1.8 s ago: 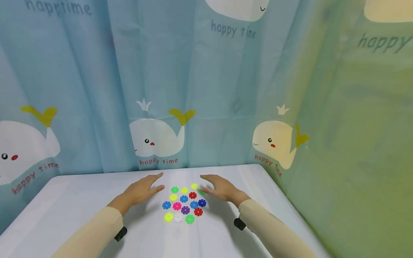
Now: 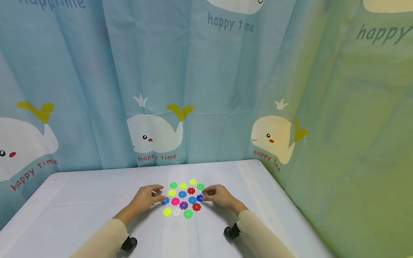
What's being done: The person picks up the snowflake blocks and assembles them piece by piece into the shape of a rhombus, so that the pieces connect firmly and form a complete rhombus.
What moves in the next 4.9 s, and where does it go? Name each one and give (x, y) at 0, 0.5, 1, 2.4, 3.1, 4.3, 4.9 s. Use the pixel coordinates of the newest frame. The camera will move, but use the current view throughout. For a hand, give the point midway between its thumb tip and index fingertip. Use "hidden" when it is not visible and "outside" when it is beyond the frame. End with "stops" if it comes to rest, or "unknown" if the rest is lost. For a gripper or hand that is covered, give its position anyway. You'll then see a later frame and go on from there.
light blue snowflake block: (165, 201) (166, 201) (166, 200) (165, 199) (164, 199) (164, 198) (159, 195)

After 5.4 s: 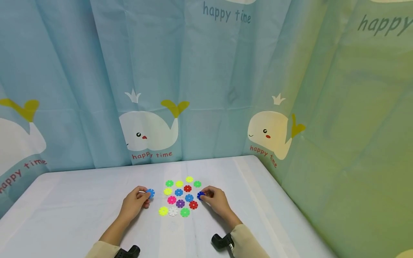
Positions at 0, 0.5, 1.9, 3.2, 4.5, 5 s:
light blue snowflake block: (150, 193) (150, 195) (157, 204) (165, 211) (170, 212) (173, 212)
dark blue snowflake block: (201, 195) (201, 196) (201, 201) (198, 205) (191, 208) (188, 210)
left hand: (157, 193) (157, 195) (165, 202) (174, 209) (177, 210) (180, 210)
right hand: (209, 195) (209, 196) (208, 200) (206, 205) (199, 209) (196, 210)

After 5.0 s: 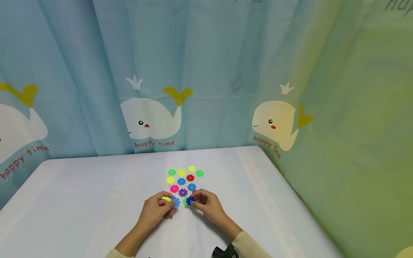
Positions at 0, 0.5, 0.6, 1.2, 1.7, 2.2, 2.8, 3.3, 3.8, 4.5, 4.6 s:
light blue snowflake block: (176, 202) (177, 202) (177, 202) (180, 204) stops
left hand: (182, 200) (185, 200) (185, 200) (188, 202) (188, 202) (188, 203) (189, 204) (190, 205) stops

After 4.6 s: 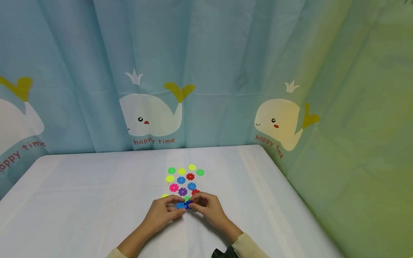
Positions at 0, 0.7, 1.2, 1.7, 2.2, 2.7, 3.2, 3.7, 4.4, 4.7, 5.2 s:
light blue snowflake block: (181, 206) (180, 205) (180, 205) (180, 206) (177, 203) (176, 203) (175, 202) stops
right hand: (197, 204) (197, 203) (196, 203) (195, 204) (196, 203) (203, 192) stops

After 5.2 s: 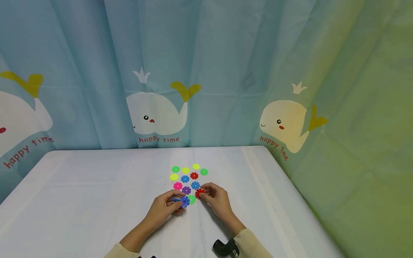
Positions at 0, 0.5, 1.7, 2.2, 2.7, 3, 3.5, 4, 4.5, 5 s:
red snowflake block: (200, 193) (196, 196) (193, 198) (193, 197) (192, 197) (192, 198) (192, 199) (192, 200) stops
right hand: (207, 192) (204, 196) (201, 197) (201, 197) (201, 197) (200, 198) (200, 199) (200, 201) (199, 202) (198, 205)

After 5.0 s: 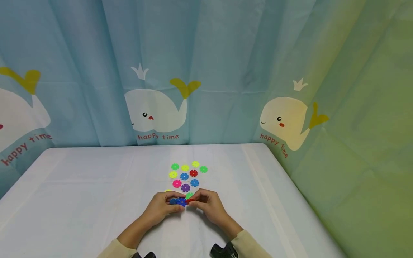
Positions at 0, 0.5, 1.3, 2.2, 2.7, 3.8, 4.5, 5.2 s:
light blue snowflake block: (174, 201) (174, 200) (172, 201) (171, 199) stops
dark blue snowflake block: (182, 202) (181, 199) (181, 202) (178, 197) stops
red snowflake block: (190, 201) (190, 199) (188, 200) (186, 198) (185, 197) stops
left hand: (193, 202) (194, 199) (195, 201) (193, 195) (193, 195) (191, 193) (189, 191) (192, 197)
right hand: (197, 202) (198, 200) (197, 201) (201, 192) (198, 195) stops

